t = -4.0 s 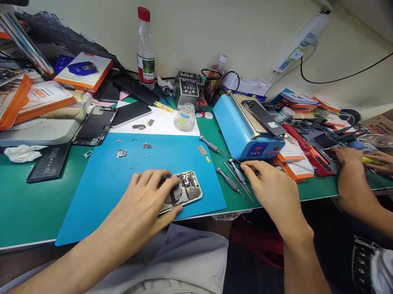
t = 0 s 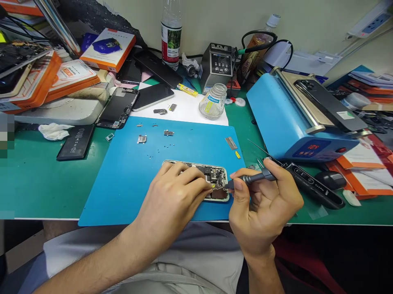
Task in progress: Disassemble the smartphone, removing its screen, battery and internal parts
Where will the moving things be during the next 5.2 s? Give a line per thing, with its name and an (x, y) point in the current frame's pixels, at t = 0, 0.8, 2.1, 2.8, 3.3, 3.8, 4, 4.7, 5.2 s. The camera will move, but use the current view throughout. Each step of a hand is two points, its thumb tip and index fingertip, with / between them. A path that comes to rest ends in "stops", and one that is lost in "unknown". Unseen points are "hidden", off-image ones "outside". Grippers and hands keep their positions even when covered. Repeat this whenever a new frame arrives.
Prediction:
gray precision screwdriver: (247, 179) (247, 181) (236, 181) (250, 177) (249, 176) (247, 180) (262, 180) (277, 166) (277, 170)
left hand: (211, 185)/(209, 190) (214, 184)/(212, 189) (207, 180)/(206, 186) (207, 179)/(208, 184) (205, 178)/(208, 184) (212, 182)/(213, 189) (219, 185)/(218, 193) (211, 179)/(213, 186) (215, 186)/(213, 190)
right hand: (232, 179)/(264, 159) (229, 181)/(266, 157) (232, 185)/(250, 160) (235, 176)/(271, 155) (233, 177)/(270, 155) (243, 185)/(263, 159) (242, 181)/(284, 159) (259, 171)/(258, 163) (261, 183)/(310, 165)

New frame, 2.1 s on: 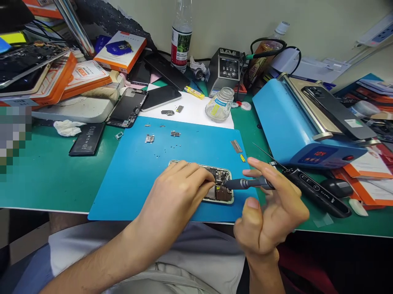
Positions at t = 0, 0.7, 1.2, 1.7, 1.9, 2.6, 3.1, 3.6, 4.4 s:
gray precision screwdriver: hidden hidden hidden hidden hidden (270, 185) (275, 192) (271, 196) (275, 195)
gray precision screwdriver: (243, 184) (256, 180) (255, 180) (254, 184) (269, 184) (283, 172) (283, 176) stops
left hand: (213, 182)/(211, 188) (213, 181)/(213, 186) (211, 180)/(213, 186) (217, 184)/(218, 192) (224, 188)/(223, 195) (216, 181)/(219, 188) (220, 188)/(217, 193) (220, 189)/(218, 194) (226, 193)/(225, 199)
right hand: (238, 188)/(258, 164) (241, 180)/(280, 160) (239, 180)/(278, 160) (249, 188)/(271, 163) (248, 184)/(292, 165) (264, 176)/(264, 168) (267, 188)/(318, 171) (249, 191)/(291, 178) (252, 190)/(293, 178)

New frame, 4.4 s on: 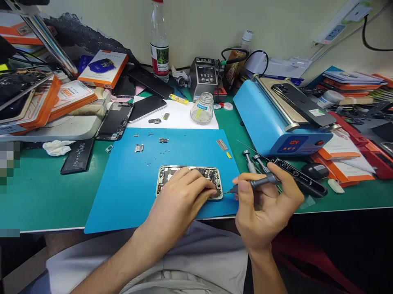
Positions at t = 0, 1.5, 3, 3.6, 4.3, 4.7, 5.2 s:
gray precision screwdriver: (252, 184) (226, 184) (262, 162) (251, 168) (249, 169) (253, 168) (255, 159)
small dark phone module: hidden (198, 175) hidden (183, 115) stops
left hand: (213, 189)/(213, 194) (194, 171)/(198, 180) (183, 122)/(182, 122) (179, 116)/(180, 119) (178, 115)/(181, 118) (176, 112)/(179, 115) (190, 180)/(193, 160)
right hand: (234, 182)/(263, 166) (213, 187)/(209, 188) (246, 153)/(239, 151) (241, 160)/(233, 157) (239, 161)/(232, 158) (242, 159)/(235, 154) (257, 153)/(254, 135)

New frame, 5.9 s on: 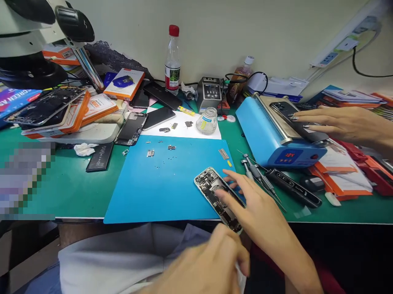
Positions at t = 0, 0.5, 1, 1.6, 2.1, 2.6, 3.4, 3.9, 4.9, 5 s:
opened smartphone chassis: (220, 201) (215, 186) (214, 183) (214, 184) (214, 184) (213, 185) (216, 185) (215, 187) (219, 186) (218, 186)
black phone camera module: hidden hidden hidden hidden hidden hidden hidden hidden (208, 169) (221, 151)
left hand: (225, 253)/(235, 251) (200, 199)/(203, 166) (199, 194)/(200, 164) (201, 197)/(199, 164) (200, 193)/(199, 165) (203, 192)/(201, 170) (198, 173)/(196, 174) (209, 207)/(202, 174) (199, 199)/(196, 168) (199, 199)/(193, 159)
right hand: (217, 191)/(220, 172) (210, 185)/(205, 183) (214, 186)/(207, 197) (208, 184)/(206, 190) (212, 188)/(206, 201) (213, 176)/(209, 177) (211, 184)/(206, 191) (207, 181)/(199, 165) (221, 169)/(215, 166) (225, 150)/(222, 154)

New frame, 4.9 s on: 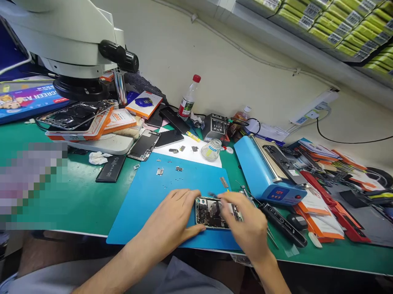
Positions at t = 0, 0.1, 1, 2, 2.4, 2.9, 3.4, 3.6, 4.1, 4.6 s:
opened smartphone chassis: (220, 214) (220, 214) (219, 214) (211, 224) (210, 223) (209, 223) (212, 223) (213, 225) (212, 224) (210, 222)
black phone camera module: (213, 196) (225, 181) (188, 157) stops
left hand: (200, 226)/(202, 194) (199, 226)/(201, 185) (194, 217)/(200, 195) (194, 214)/(199, 204) (192, 214)/(197, 204) (191, 215)/(197, 208) (196, 201)/(195, 197) (198, 194)/(195, 192) (197, 191)/(195, 190) (195, 190)/(195, 193)
right hand: (225, 198)/(219, 194) (230, 181)/(225, 183) (232, 201)/(225, 191) (207, 200)/(202, 199) (206, 200)/(201, 197) (205, 200)/(199, 197) (212, 192)/(208, 190) (210, 196)/(207, 195) (205, 197)/(204, 201) (203, 196)/(204, 199)

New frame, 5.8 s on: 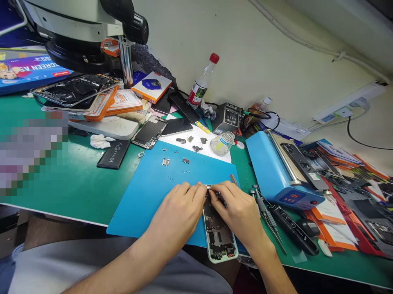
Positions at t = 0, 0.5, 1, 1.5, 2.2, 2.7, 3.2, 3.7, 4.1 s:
opened smartphone chassis: (219, 223) (219, 225) (220, 225) (220, 227) (221, 227) (220, 228) (215, 223) (194, 222) (201, 207)
gray precision screwdriver: (255, 201) (255, 201) (255, 201) (255, 201) (255, 201) (255, 201) (255, 201) (264, 216) (258, 218)
small metallic sensor assembly: hidden hidden hidden (211, 188) (212, 189) (208, 153) (213, 155) stops
left hand: (199, 198)/(204, 192) (199, 202)/(204, 200) (195, 203)/(201, 202) (192, 200)/(203, 192) (198, 202)/(206, 191) (197, 197)/(204, 195) (241, 276)/(240, 254) (193, 238)/(200, 215) (186, 218)/(204, 210)
right hand: (212, 190)/(210, 192) (212, 195)/(207, 190) (214, 192)/(212, 194) (214, 192)/(211, 195) (219, 192)/(216, 193) (209, 149)/(208, 155) (264, 200)/(262, 209) (250, 194)/(257, 194) (248, 199)/(257, 200)

